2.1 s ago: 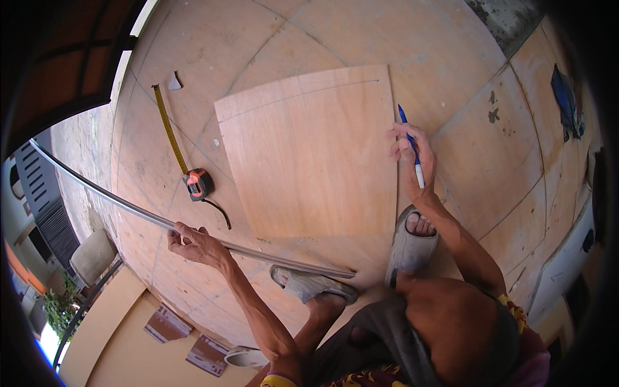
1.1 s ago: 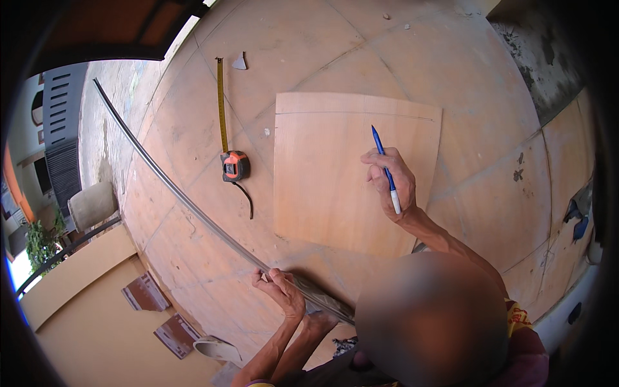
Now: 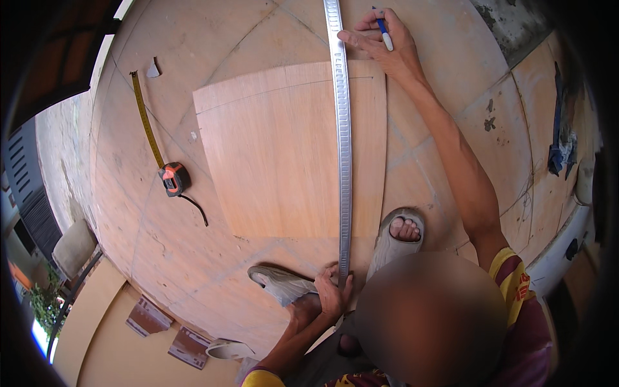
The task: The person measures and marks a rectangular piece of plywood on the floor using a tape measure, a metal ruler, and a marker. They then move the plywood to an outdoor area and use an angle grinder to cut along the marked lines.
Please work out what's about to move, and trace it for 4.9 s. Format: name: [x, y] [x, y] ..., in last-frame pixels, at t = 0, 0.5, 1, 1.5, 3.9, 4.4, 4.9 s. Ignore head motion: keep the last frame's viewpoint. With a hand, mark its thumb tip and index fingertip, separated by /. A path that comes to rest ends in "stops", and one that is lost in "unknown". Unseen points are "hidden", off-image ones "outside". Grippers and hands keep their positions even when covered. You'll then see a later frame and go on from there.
long silver metal ruler: [343, 121] [342, 119] [363, 114] [365, 112] [378, 111] [365, 102] [362, 103]
blue and white marker: [382, 27] [388, 37] [406, 44] [408, 46] hidden [404, 44] hidden
left hand: [349, 275]/[331, 264] [356, 146]/[332, 127] [370, 146]/[349, 127] [373, 146]/[351, 128] [393, 117]/[368, 99] [376, 120]/[353, 102] [374, 120]/[351, 99]
right hand: [348, 31]/[363, 23] [357, 37]/[369, 23] [370, 39]/[382, 23] [369, 39]/[380, 23] [368, 25]/[376, 7] [359, 28]/[369, 12] [366, 27]/[377, 10]

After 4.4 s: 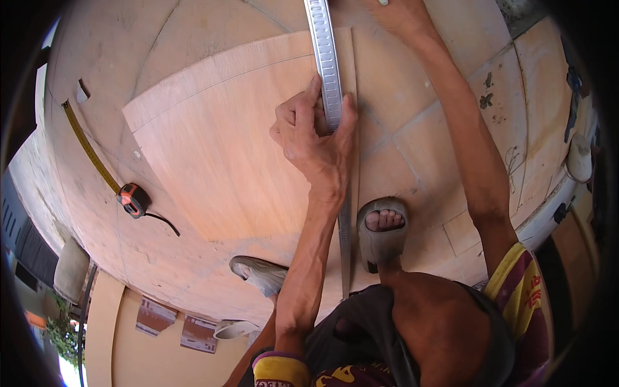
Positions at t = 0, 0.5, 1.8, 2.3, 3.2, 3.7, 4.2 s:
blue and white marker: [383, 2] hidden outside outside [397, 70] [391, 63] [390, 64]
left hand: [346, 102]/[315, 82] [344, 103]/[311, 79] [346, 98]/[312, 74] [344, 91]/[316, 70] stops
right hand: outside outside outside outside [365, 50]/[366, 39] [356, 43]/[361, 39] [352, 45]/[356, 37]

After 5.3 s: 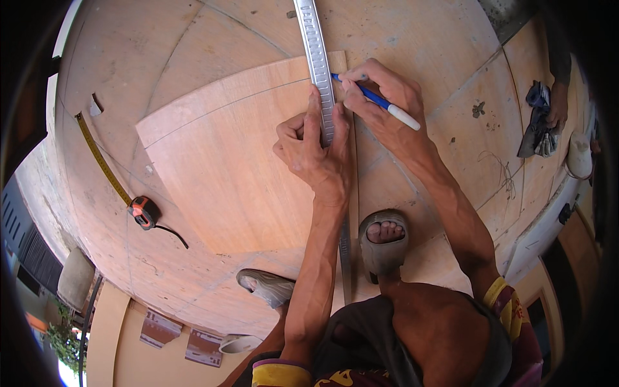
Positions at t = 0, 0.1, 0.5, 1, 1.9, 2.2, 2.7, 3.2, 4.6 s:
long silver metal ruler: [326, 104] [325, 104] [296, 123] [341, 100] [160, 273] [94, 108] [142, 34] [100, 40] [100, 40]
blue and white marker: [377, 100] [377, 98] [413, 130] [435, 157] [271, 221] outside outside [353, 199] [392, 226]
left hand: [340, 113]/[313, 92] [337, 112]/[313, 90] [264, 165]/[238, 156] [350, 187]/[328, 180] unknown
right hand: [346, 85]/[355, 83] [350, 83]/[357, 81] [388, 118]/[387, 106] [419, 144]/[406, 126] [248, 304]/[231, 295] [287, 26]/outside outside [350, 236]/[370, 231] [423, 274]/[409, 254]

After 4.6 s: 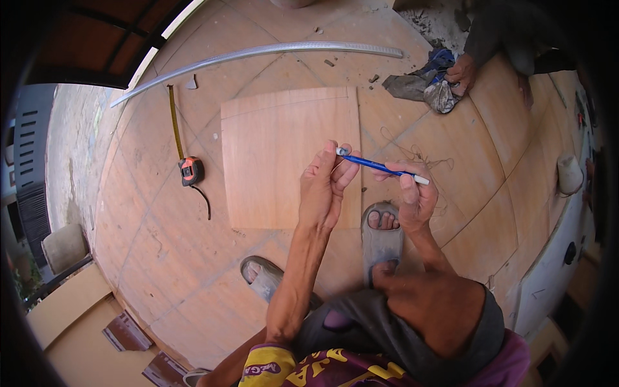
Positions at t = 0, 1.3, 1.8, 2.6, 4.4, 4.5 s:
blue and white marker: [381, 167] [219, 219] stops
rectangular plywood sheet: [290, 160] [294, 160] [347, 134] [424, 109] [396, 90] [391, 88]
left hand: [325, 146]/[338, 146] [223, 174]/[220, 181] [274, 174]/[286, 177] [399, 157]/[401, 157] [350, 152]/[355, 160] [340, 152]/[346, 160]
right hand: [403, 176]/[390, 163] [353, 175]/[358, 169] [430, 114]/[424, 120] [481, 77]/[473, 86] stops

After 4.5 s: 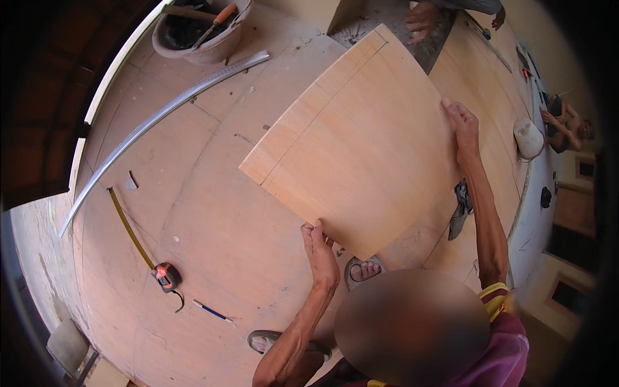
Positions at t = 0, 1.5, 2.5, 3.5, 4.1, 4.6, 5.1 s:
left hand: [317, 224]/[324, 229] outside unknown
right hand: [448, 107]/[444, 115] outside unknown

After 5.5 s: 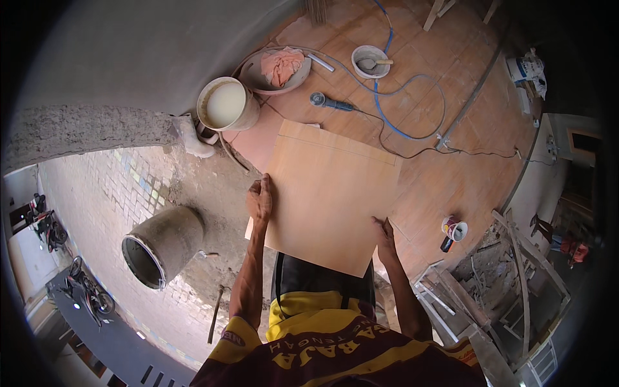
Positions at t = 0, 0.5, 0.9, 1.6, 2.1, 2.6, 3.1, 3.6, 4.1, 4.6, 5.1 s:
rectangular plywood sheet: [327, 195] [310, 181] [313, 170] [314, 163] [311, 152] stops
blue angle grinder: [331, 103] [331, 103] [331, 103] [331, 103] [331, 103] [328, 100] [324, 116] [319, 133] [306, 133] [296, 131] [296, 132]
left hand: [266, 175]/[267, 188] [260, 183]/[265, 192] [276, 183]/[282, 190] [305, 194]/[307, 195] [314, 186]/[315, 188] [305, 189]/[303, 191] [319, 138]/[322, 135] [312, 140]/[319, 125] [301, 147]/[308, 135] [296, 131]/[298, 134] [294, 131]/[296, 133]
right hand: [373, 220]/[374, 214] [360, 190]/[361, 194] [355, 166]/[357, 169] [330, 134]/[329, 131] [324, 123]/[322, 118] [341, 109]/[341, 97] [341, 129]/[334, 126] [337, 135]/[327, 142] [322, 144]/[315, 138] [309, 139]/[306, 131] [307, 139]/[304, 131]

